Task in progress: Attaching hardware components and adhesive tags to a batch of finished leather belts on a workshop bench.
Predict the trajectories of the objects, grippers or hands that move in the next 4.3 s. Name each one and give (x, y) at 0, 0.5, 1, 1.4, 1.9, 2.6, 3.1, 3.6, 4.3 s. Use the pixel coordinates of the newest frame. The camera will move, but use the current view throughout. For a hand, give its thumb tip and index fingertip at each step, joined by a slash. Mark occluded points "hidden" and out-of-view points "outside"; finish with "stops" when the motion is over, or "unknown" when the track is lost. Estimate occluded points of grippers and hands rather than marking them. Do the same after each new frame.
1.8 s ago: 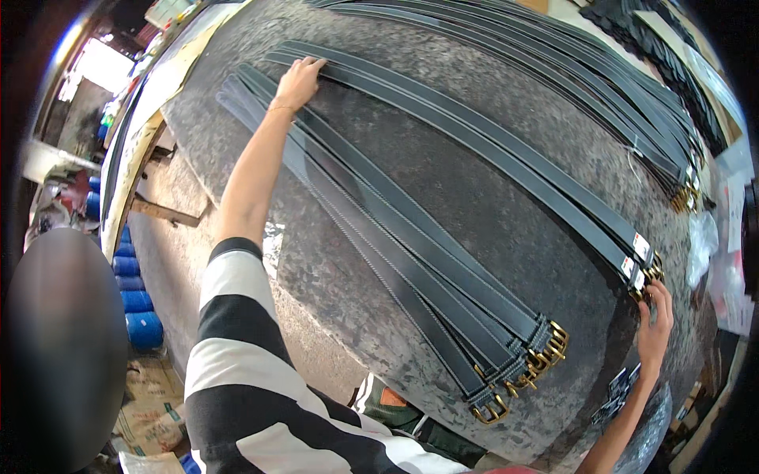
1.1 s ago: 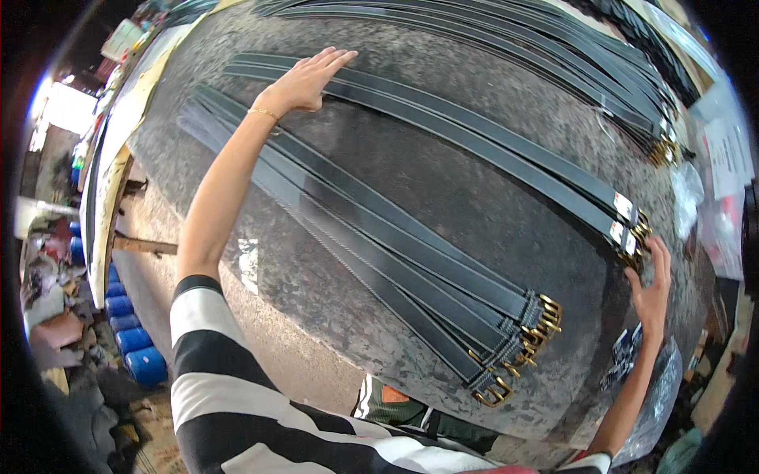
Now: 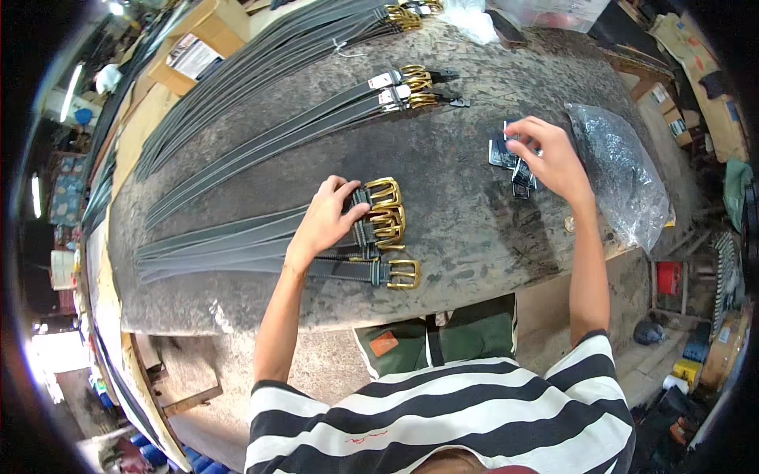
dark leather belt with brass buckle: (243, 246) (251, 235) (287, 245) (288, 238) (290, 245) (308, 239) stops
white and black product tag: (510, 140) (490, 167) (469, 195) (452, 218) hidden hidden hidden hidden hidden
left hand: (365, 210)/(357, 185) (381, 221)/(372, 191) (445, 247)/(441, 220) (466, 250)/(468, 228) (420, 228)/(428, 217) (414, 246)/(420, 238) (440, 243)/(442, 237) (444, 240)/(443, 233) (437, 237)/(440, 229)
right hand: (503, 148)/(504, 133) (461, 135)/(461, 131) (486, 139)/(483, 132) (504, 226)/(502, 221) (460, 222)/(459, 221) (480, 241)/(477, 223) (470, 255)/(472, 244) (473, 243)/(468, 236) (480, 226)/(475, 220)

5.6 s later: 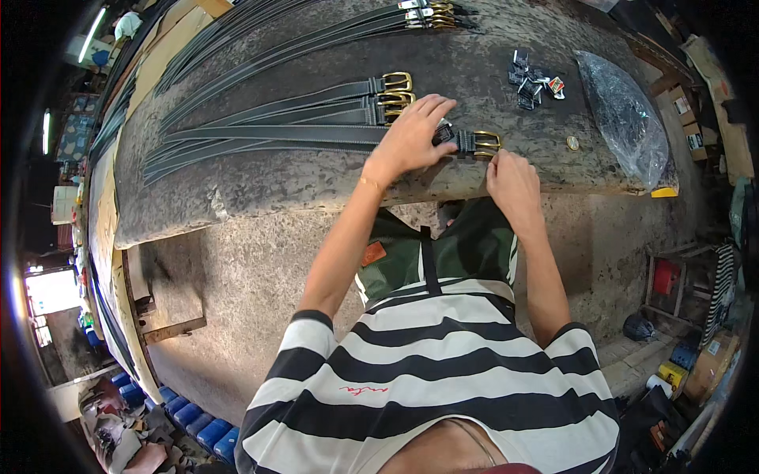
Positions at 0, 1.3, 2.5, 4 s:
left hand: (451, 143)/(453, 106) (439, 118)/(442, 110) (431, 133)/(445, 125) (451, 144)/(450, 138)
right hand: (493, 164)/(499, 164) (480, 168)/(479, 161) (479, 158)/(478, 151) (466, 140)/(464, 131)

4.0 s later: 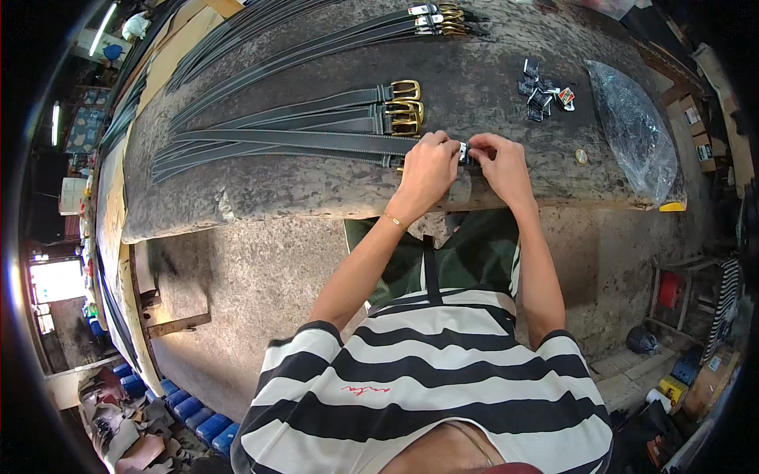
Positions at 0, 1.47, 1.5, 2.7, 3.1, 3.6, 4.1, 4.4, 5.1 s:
white and black product tag: (460, 152) (463, 157) (463, 157) (454, 153) (455, 153) (458, 151) (460, 151) (458, 151) (470, 135)
left hand: (459, 154)/(458, 149) (461, 149)/(461, 148) (461, 149)/(461, 148) (448, 163)/(448, 152) (457, 165)/(456, 151) (456, 161)/(455, 145) (456, 162)/(453, 144) (456, 165)/(453, 132) (415, 154)/(435, 129)
right hand: (475, 151)/(473, 141) (480, 154)/(476, 147) (479, 154)/(475, 147) (473, 171)/(480, 153) (473, 172)/(485, 150) (469, 173)/(479, 151) (471, 170)/(483, 146) (475, 167)/(476, 141) (501, 152)/(489, 119)

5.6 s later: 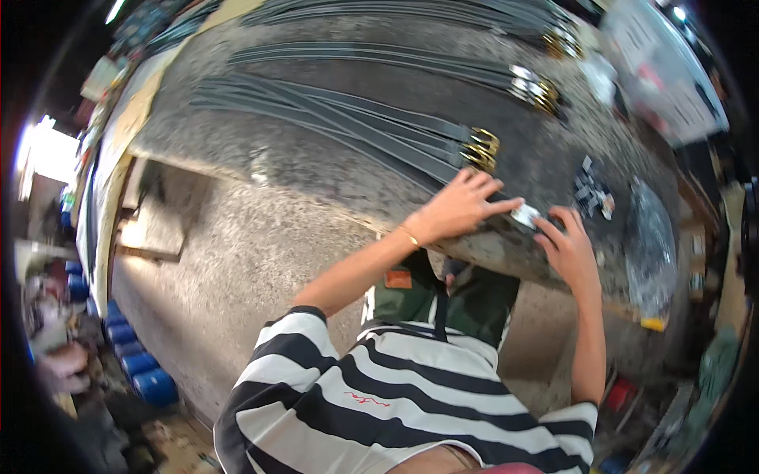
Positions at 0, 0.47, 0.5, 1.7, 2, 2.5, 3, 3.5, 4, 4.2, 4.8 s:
dark leather belt with brass buckle: (385, 142) (411, 108) (404, 99) (399, 74) (391, 76) (401, 70) stops
dark leather belt with brass buckle: hidden hidden hidden (346, 150) (346, 150) (344, 136) (386, 159) (403, 163) (390, 161) stops
white and black product tag: (525, 214) (570, 172) (566, 164) (529, 118) (522, 115) (523, 107) stops
left hand: (483, 212)/(518, 198) (277, 93)/(282, 76) (261, 87)/(263, 69) (285, 73)/(272, 63) (282, 71)/(268, 65) (429, 181)/(438, 154) (505, 243)/(515, 215) (546, 225)/(553, 214) (612, 199)/(607, 202) (541, 194)/(543, 189) (495, 220)/(502, 216)
right hand: (542, 239)/(541, 221) (589, 197)/(586, 178) (583, 189)/(580, 169) (550, 133)/(549, 121) (547, 134)/(549, 125) (463, 204)/(475, 173) (577, 232)/(581, 221) (622, 198)/(625, 192) (646, 212)/(646, 209) (560, 223)/(556, 212) (521, 231)/(525, 223)

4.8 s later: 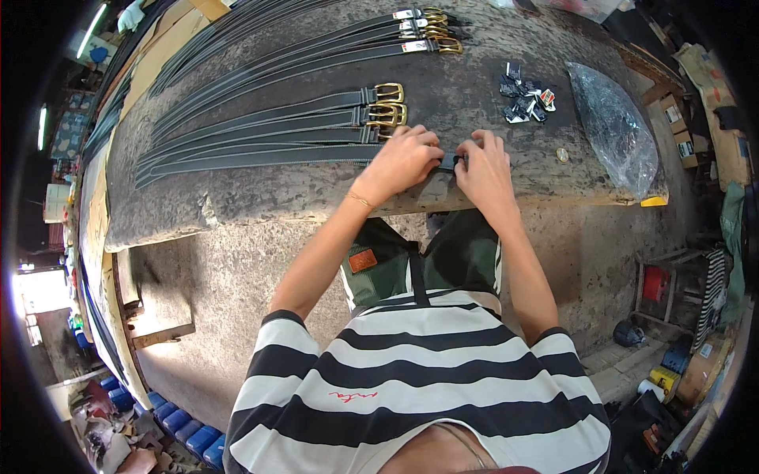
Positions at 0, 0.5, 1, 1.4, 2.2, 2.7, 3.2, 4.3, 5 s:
dark leather belt with brass buckle: (296, 154) (318, 150) (313, 150) (320, 152) (323, 150) (317, 152) (320, 150) (323, 150) (327, 149)
white and black product tag: hidden (406, 153) (405, 152) (433, 148) (449, 152) (458, 154) (461, 159) (461, 156) (455, 163)
left hand: (433, 162)/(438, 155) (458, 163)/(459, 158) (455, 161)/(456, 155) (478, 178)/(483, 167) (472, 164)/(475, 150) (451, 156)/(452, 150) (457, 155)/(452, 153) (456, 166)/(455, 159) (454, 174)/(454, 163)
right hand: (465, 162)/(466, 152) (483, 166)/(483, 157) (474, 162)/(478, 157) (501, 172)/(505, 166) (499, 183)/(507, 179) (480, 162)/(485, 148) (471, 160)/(476, 144) (467, 163)/(468, 148) (475, 180)/(477, 158)

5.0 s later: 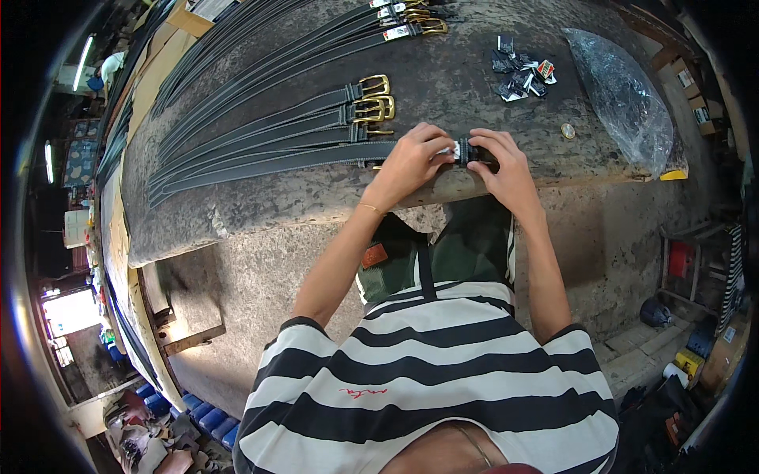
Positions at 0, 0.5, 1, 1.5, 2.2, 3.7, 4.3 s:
black plastic belt hanger: hidden hidden hidden hidden (548, 177) (521, 149) (523, 148)
left hand: (451, 162)/(450, 151) (450, 162)/(453, 153) (451, 161)/(454, 140) (535, 179)/(531, 158) (500, 173)/(499, 148) (498, 157)/(492, 148) (493, 157)/(493, 142)
right hand: (474, 167)/(473, 144) (482, 174)/(485, 157) (642, 139)/(644, 137) (637, 226)/(639, 208) (554, 173)/(572, 170) (515, 147)/(529, 133) (515, 143)/(523, 139)

